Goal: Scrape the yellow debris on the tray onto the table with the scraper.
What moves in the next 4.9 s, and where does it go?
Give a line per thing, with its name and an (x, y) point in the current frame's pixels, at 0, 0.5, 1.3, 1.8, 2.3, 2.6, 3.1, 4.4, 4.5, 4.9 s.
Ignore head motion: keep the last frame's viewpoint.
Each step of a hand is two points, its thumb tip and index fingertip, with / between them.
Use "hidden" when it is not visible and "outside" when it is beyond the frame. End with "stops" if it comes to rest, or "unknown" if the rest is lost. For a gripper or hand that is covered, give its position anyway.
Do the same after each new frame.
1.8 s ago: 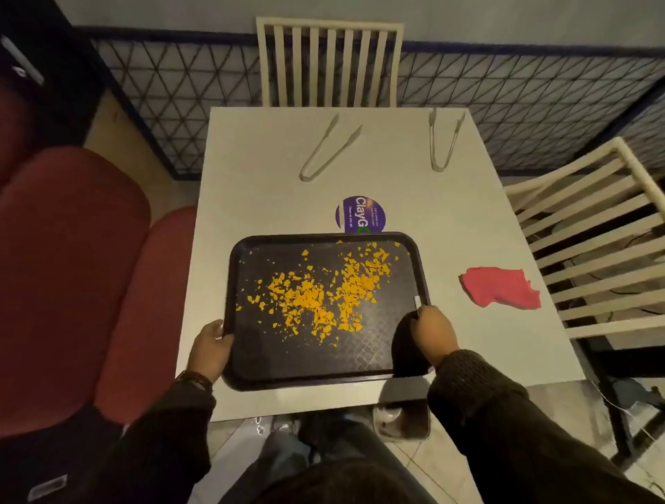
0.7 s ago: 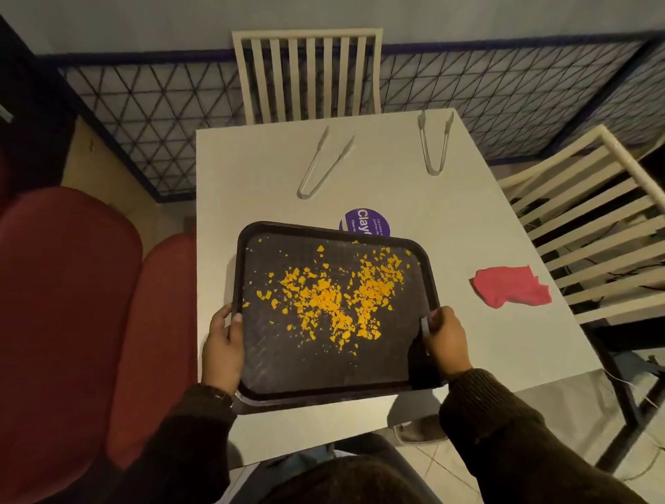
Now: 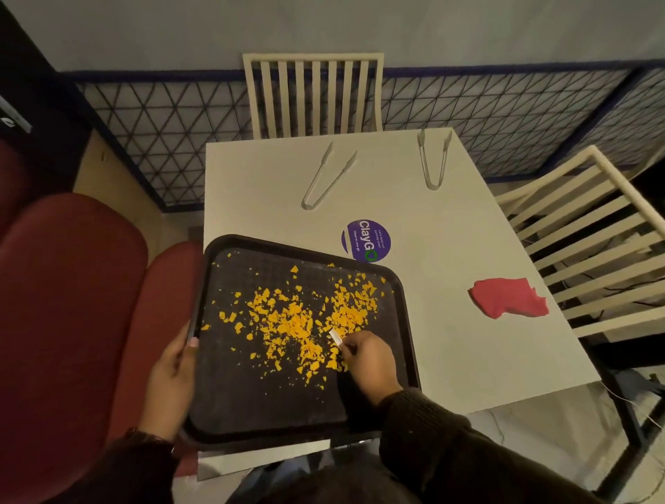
dark brown plastic tray: (301, 343) (310, 352) (314, 350) (314, 351) (314, 352) (314, 352) (316, 352) (309, 356) stops
small white scraper: (337, 339) (356, 356) (333, 406) (349, 345) (338, 349) (324, 361) (339, 334) (336, 317) (349, 312) (376, 329)
yellow debris crumbs: (306, 322) (318, 333) (326, 332) (324, 328) (325, 329) (330, 328) (329, 321) (333, 326) (329, 325) (332, 319)
left hand: (194, 341)/(193, 319) (198, 364)/(194, 341) (201, 364)/(198, 343) (201, 365)/(201, 343) (201, 367)/(201, 344) (201, 366)/(201, 343) (202, 369)/(202, 345) (197, 363)/(192, 340) (197, 364)/(191, 340) (198, 358)/(193, 336)
right hand: (343, 344)/(340, 348) (362, 358)/(362, 360) (344, 408)/(345, 406) (357, 349)/(357, 349) (344, 357)/(345, 357) (331, 366)/(332, 365) (344, 343)/(345, 344) (338, 324)/(340, 323) (350, 320)/(353, 319) (381, 337)/(384, 337)

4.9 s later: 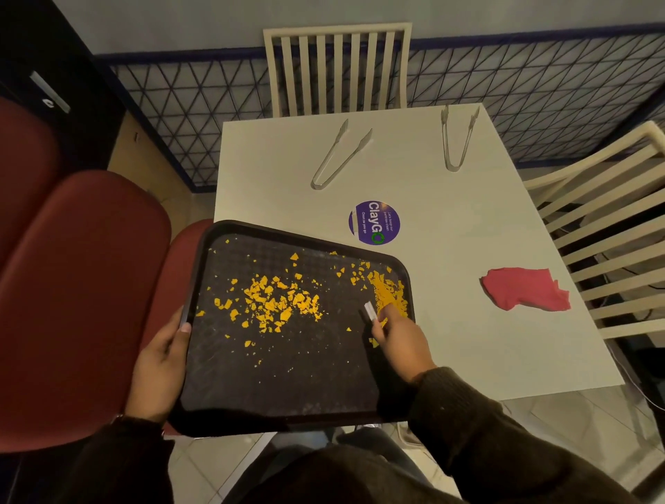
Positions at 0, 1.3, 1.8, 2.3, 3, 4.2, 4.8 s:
dark brown plastic tray: (297, 329) (292, 336) (294, 336) (306, 328) (307, 328) (310, 328) (309, 322)
small white scraper: (371, 312) (379, 313) (414, 312) (241, 383) (248, 348) (248, 282) (215, 312)
yellow debris crumbs: (327, 299) (329, 305) (331, 306) (346, 305) (358, 303) (388, 304) (382, 301)
left hand: (186, 325)/(186, 304) (180, 324)/(183, 301) (181, 325)/(184, 302) (191, 323)/(194, 303) (187, 330)/(194, 306) (194, 329)/(201, 304) (198, 324)/(201, 304)
right hand: (375, 320)/(378, 321) (381, 320)/(383, 327) (416, 316)/(419, 326) (255, 386)/(262, 385) (262, 349)/(270, 356) (263, 296)/(267, 299) (230, 325)/(238, 329)

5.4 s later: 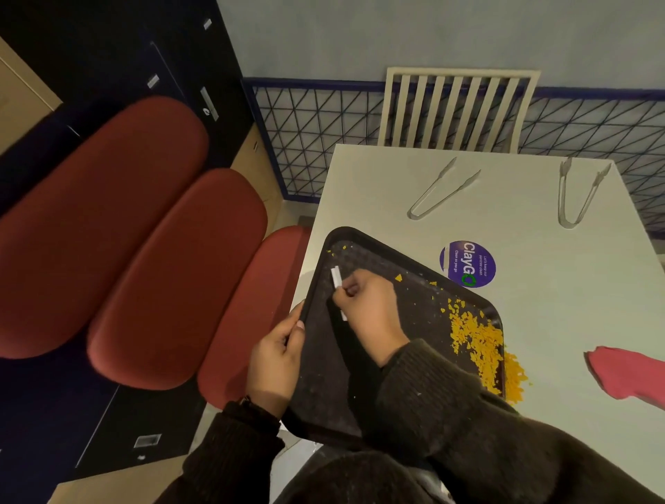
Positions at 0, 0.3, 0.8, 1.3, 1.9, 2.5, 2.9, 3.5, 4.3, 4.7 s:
dark brown plastic tray: (398, 347) (398, 348) (397, 345) (393, 347) (396, 334) (396, 332) (393, 333) (393, 337) (391, 332) (387, 335)
small white scraper: (338, 283) (340, 256) (340, 268) (422, 290) (374, 352) (395, 377) (417, 344) (444, 340) (426, 326) (421, 320)
left hand: (297, 324)/(305, 303) (297, 327)/(304, 307) (303, 324)/(302, 300) (302, 322)/(302, 300) (299, 303)/(300, 287) (298, 296)/(299, 281) (297, 300)/(296, 284) (297, 303)/(295, 286) (298, 298)/(299, 279) (294, 303)/(295, 283)
right hand: (341, 290)/(342, 292) (340, 260)/(341, 265) (342, 277)/(343, 281) (420, 294)/(423, 297) (380, 362)/(383, 365) (399, 387)/(401, 390) (422, 354)/(422, 357) (446, 348)/(445, 352) (430, 336)/(429, 339) (421, 330)/(424, 334)

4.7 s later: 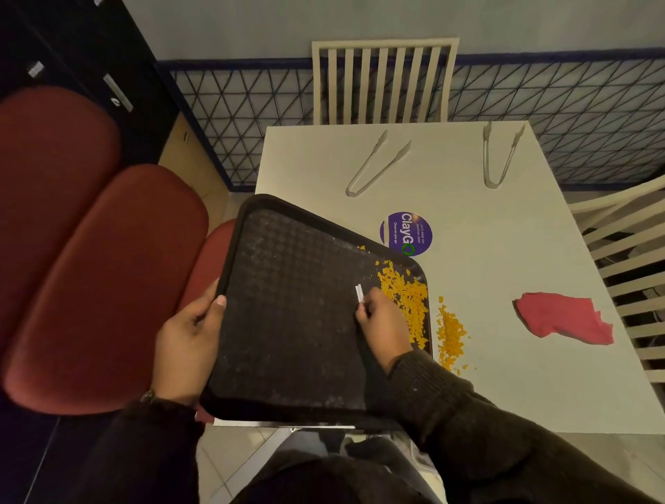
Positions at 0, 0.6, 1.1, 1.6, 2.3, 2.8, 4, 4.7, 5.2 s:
dark brown plastic tray: (322, 315) (317, 315) (315, 315) (315, 313) (318, 312) (310, 306) (308, 313) stops
small white scraper: (359, 295) (327, 250) (378, 263) (354, 250) (402, 332) (418, 353) (402, 345) (400, 320) (421, 308)
yellow debris crumbs: (420, 308) (416, 303) (439, 314) (426, 302) (428, 312) (426, 321) (432, 324) (440, 323) (440, 309)
left hand: (218, 298)/(220, 278) (216, 299)/(218, 277) (215, 299)/(217, 277) (219, 300)/(222, 278) (218, 287)/(231, 267) (211, 270)/(218, 250) (202, 277)/(211, 257) (216, 281)/(235, 267) (208, 280)/(215, 256)
right hand: (361, 305)/(364, 309) (331, 257)/(330, 260) (377, 270)/(378, 274) (356, 257)/(357, 262) (409, 340)/(406, 338) (432, 359)/(426, 364) (406, 354)/(405, 360) (404, 329)/(402, 338) (423, 320)/(421, 328)

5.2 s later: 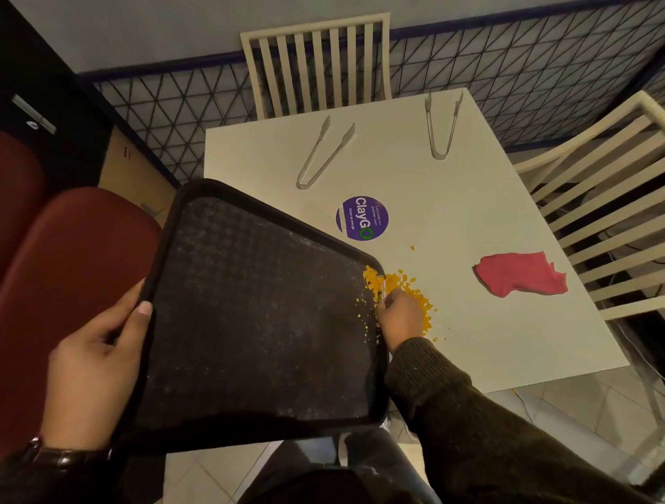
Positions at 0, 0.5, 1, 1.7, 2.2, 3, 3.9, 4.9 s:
dark brown plastic tray: (262, 320) (261, 319) (225, 312) (228, 318) (232, 312) (240, 310) (244, 309) (236, 265)
small white scraper: (383, 290) (377, 297) (353, 361) (375, 284) (372, 264) (375, 283) (382, 308) (349, 276)
yellow debris crumbs: (400, 288) (412, 294) (399, 306) (399, 306) (397, 303) (397, 312) (404, 323) (404, 303)
left hand: (136, 303)/(143, 276) (138, 307)/(141, 278) (84, 303)/(90, 276) (95, 309)/(101, 278) (94, 313)/(101, 276) (104, 310)/(110, 278) (102, 316)/(107, 280) (111, 214)/(112, 168)
right hand: (386, 301)/(386, 309) (386, 293)/(385, 300) (363, 362)/(358, 358) (385, 285)/(379, 278) (391, 266)/(389, 267) (398, 289)/(393, 289) (404, 308)/(397, 307) (344, 283)/(345, 283)

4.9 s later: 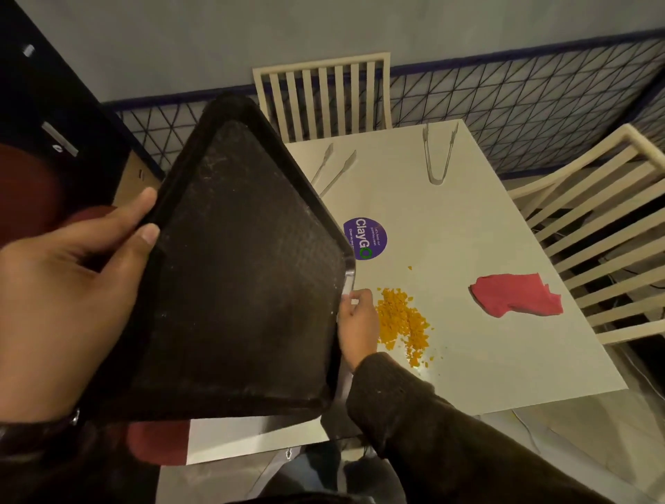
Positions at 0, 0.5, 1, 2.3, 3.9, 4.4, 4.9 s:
dark brown plastic tray: (239, 275) (239, 274) (223, 295) (203, 339) hidden hidden (242, 314)
small white scraper: (347, 292) (323, 328) (328, 325) (281, 312) (366, 305) (377, 306) (383, 297)
left hand: (132, 226)/(135, 187) (113, 232)/(112, 197) (66, 281)/(72, 245) (92, 346)/(80, 320) unknown
right hand: (342, 299)/(343, 299) (331, 323)/(326, 316) (324, 318)/(327, 331) (287, 320)/(283, 316) (366, 315)/(362, 312) (379, 313)/(377, 306) (382, 297)/(381, 299)

